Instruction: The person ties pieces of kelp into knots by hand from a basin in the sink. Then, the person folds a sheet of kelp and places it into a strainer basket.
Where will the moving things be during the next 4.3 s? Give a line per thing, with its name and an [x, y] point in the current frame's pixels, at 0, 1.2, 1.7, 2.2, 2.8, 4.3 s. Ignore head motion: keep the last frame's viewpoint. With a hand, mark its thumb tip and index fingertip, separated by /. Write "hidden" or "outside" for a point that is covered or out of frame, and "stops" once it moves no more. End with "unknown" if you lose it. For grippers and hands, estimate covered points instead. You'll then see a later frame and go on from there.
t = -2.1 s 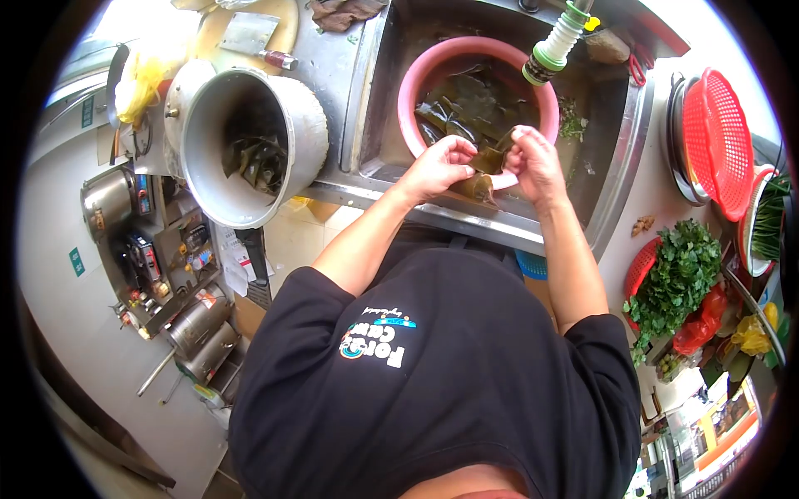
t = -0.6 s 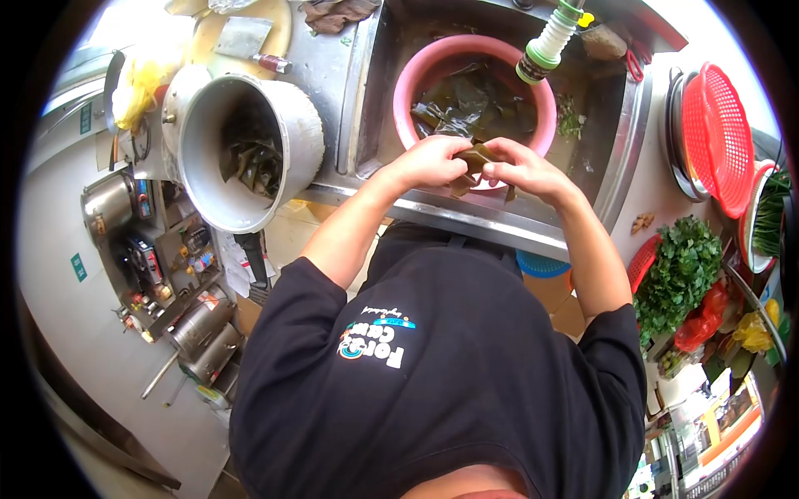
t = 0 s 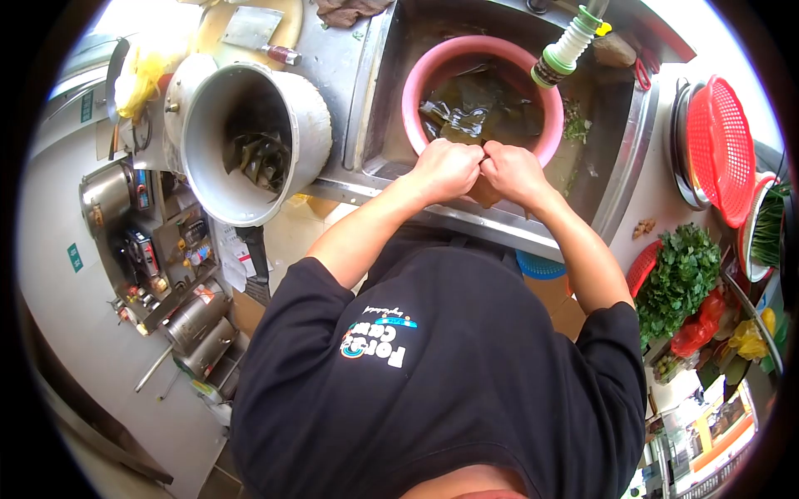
wide kelp piece: [483, 190] [458, 107] [479, 105] [469, 113] [357, 59] hidden
kelp strip: hidden hidden hidden hidden [542, 123] [509, 128]
left hand: [472, 164]/[468, 165] [445, 105]/[458, 94] [471, 122]/[475, 110] [470, 132]/[475, 123] [321, 55]/[352, 39] [473, 110]/[488, 147]
right hand: [484, 162]/[490, 161] [475, 149]/[475, 114] [488, 125]/[480, 106] [471, 133]/[467, 126] [540, 128]/[548, 118] [529, 120]/[519, 116]

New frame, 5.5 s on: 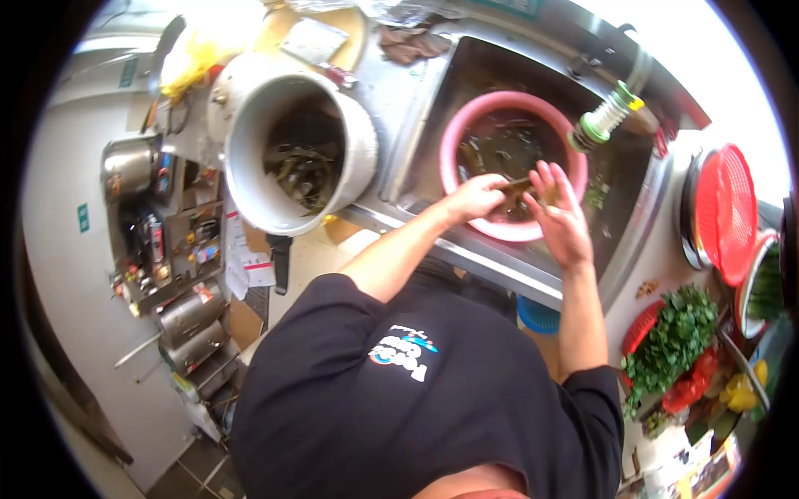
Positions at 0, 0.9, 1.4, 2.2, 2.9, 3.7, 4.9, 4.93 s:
kelp strip: [516, 190] [510, 195] [516, 194] [512, 208] [522, 205] [503, 198] [519, 193] [517, 191]
left hand: [505, 198]/[514, 195] [518, 206]/[534, 202] [513, 203]/[517, 198] [508, 207]/[514, 205] [516, 203]/[516, 201] [503, 204]/[505, 189] [486, 196]/[493, 189] [480, 194]/[487, 185]
right hand: [551, 209]/[552, 165] [527, 186]/[523, 186] [515, 195]/[512, 209] [521, 217]/[517, 206] [540, 194]/[529, 190] [517, 216]/[516, 209] [554, 192]/[553, 185] [552, 190]/[551, 182]

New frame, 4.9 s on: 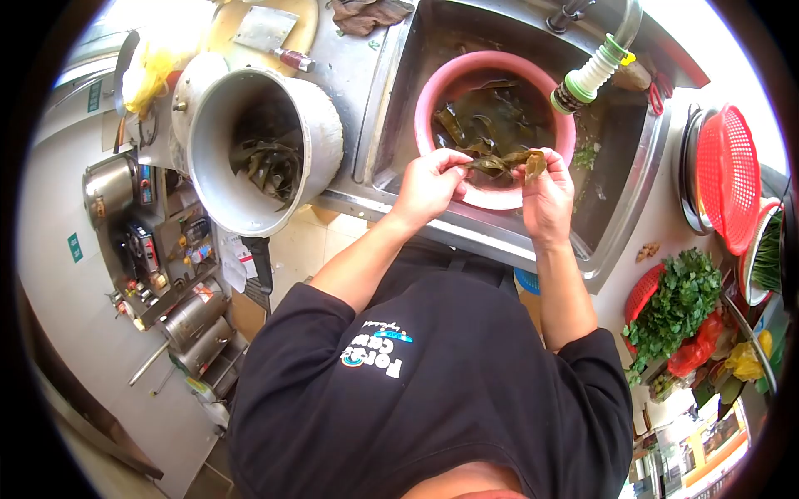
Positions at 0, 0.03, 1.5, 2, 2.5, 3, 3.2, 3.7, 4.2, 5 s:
kelp strip: hidden hidden hidden [510, 163] [492, 162] [486, 157] [485, 160] [488, 166] [506, 185] [489, 183]
left hand: [463, 170]/[470, 161] [456, 168]/[463, 158] [510, 186]/[513, 173] [491, 184]/[489, 182] [459, 147]/[462, 157] [493, 167]/[502, 151] [492, 169]/[490, 149] [479, 169]/[480, 161] [493, 181]/[497, 173] [491, 181]/[487, 169]
right hand: [538, 160]/[537, 152] [536, 158]/[534, 149] [507, 177]/[494, 141] [555, 171]/[564, 119] [540, 173]/[538, 165] [493, 171]/[486, 171] [489, 186]/[481, 172] [490, 197]/[490, 184] [515, 168]/[503, 177] [504, 191]/[498, 167]

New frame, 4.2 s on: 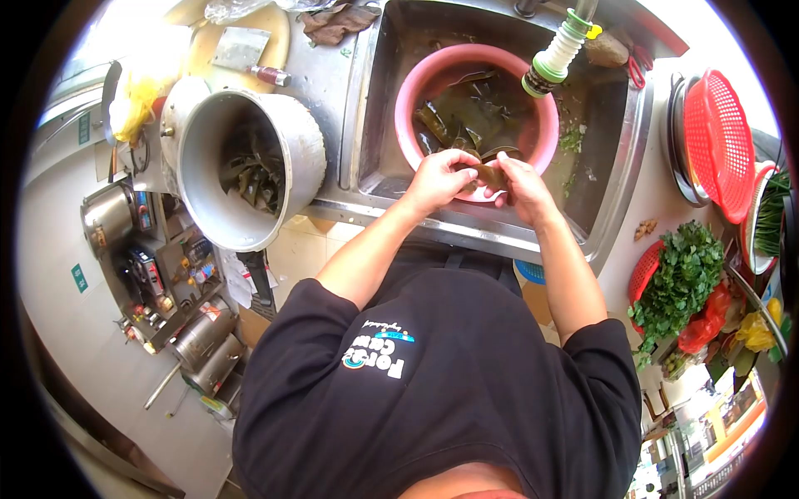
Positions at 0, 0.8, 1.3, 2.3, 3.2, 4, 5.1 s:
kelp strip: [489, 176] [472, 176] [486, 176] hidden [185, 194] hidden hidden
kelp strip: hidden hidden hidden hidden hidden [472, 123] [449, 152]
left hand: [476, 173]/[479, 165] [474, 174]/[468, 163] [480, 177]/[481, 170] [465, 183]/[464, 177] [438, 148]/[445, 150] [484, 171]/[493, 151] [439, 147]/[471, 177]
right hand: [496, 158]/[485, 168] [487, 182]/[480, 159] [494, 167]/[487, 167] [482, 190]/[470, 173] [210, 172]/[198, 156] [497, 88]/[469, 87] [503, 123]/[501, 122]

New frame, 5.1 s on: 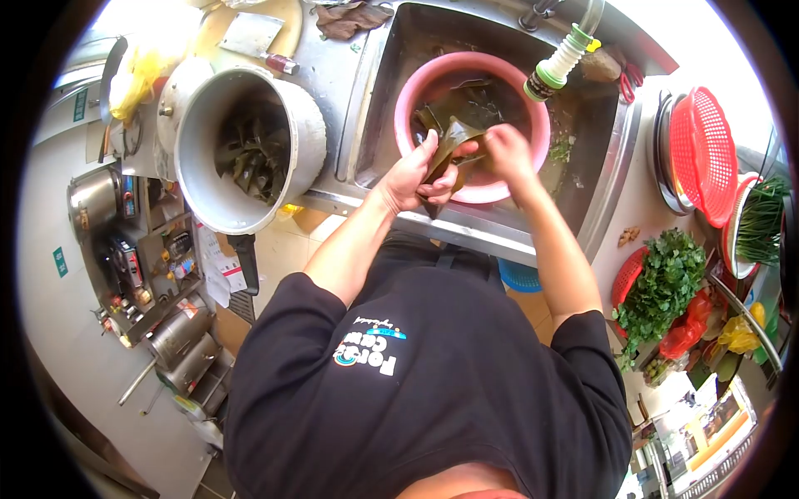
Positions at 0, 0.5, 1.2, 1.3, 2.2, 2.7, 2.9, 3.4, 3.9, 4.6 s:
kelp strip: [449, 147] [467, 150] [451, 152] [454, 154] [450, 169] [461, 174] [481, 162] hidden hidden hidden
left hand: [442, 140]/[471, 171] [461, 163]/[470, 151] [452, 163]/[451, 143] [455, 168]/[458, 141] [457, 163]/[456, 152] [461, 176]/[463, 165] [453, 167]/[459, 156] [465, 167]/[466, 166] [459, 173]/[458, 174] [407, 135]/[414, 145]
right hand: [501, 125]/[498, 124] [456, 165]/[457, 175] [464, 183]/[462, 169] [466, 171]/[463, 161] [460, 177]/[460, 162] [470, 168]/[463, 160] [516, 140]/[514, 135] [463, 177]/[454, 144] [467, 174]/[469, 172] [364, 59]/[349, 72]

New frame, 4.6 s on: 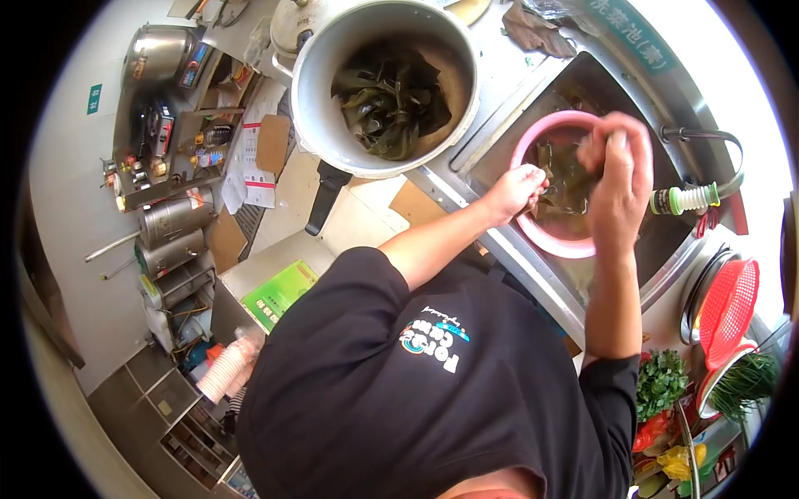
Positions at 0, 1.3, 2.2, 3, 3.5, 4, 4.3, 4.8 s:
kelp strip: [553, 187] [628, 215] [583, 235] [572, 220] [570, 222] [576, 238] [579, 247] [588, 243]
left hand: [543, 172]/[543, 184] [617, 237]/[616, 221] [582, 231]/[582, 249] [574, 229]/[585, 216] [563, 211]/[562, 206] [574, 233]/[578, 229] [571, 236]/[573, 228] [581, 230]/[578, 230]
right hand: [619, 132]/[599, 128] [634, 234]/[669, 198] [591, 247]/[609, 220] [562, 248]/[564, 234] [568, 260]/[568, 251] [575, 238]/[573, 231] [591, 235]/[579, 237] [575, 259]/[573, 253]

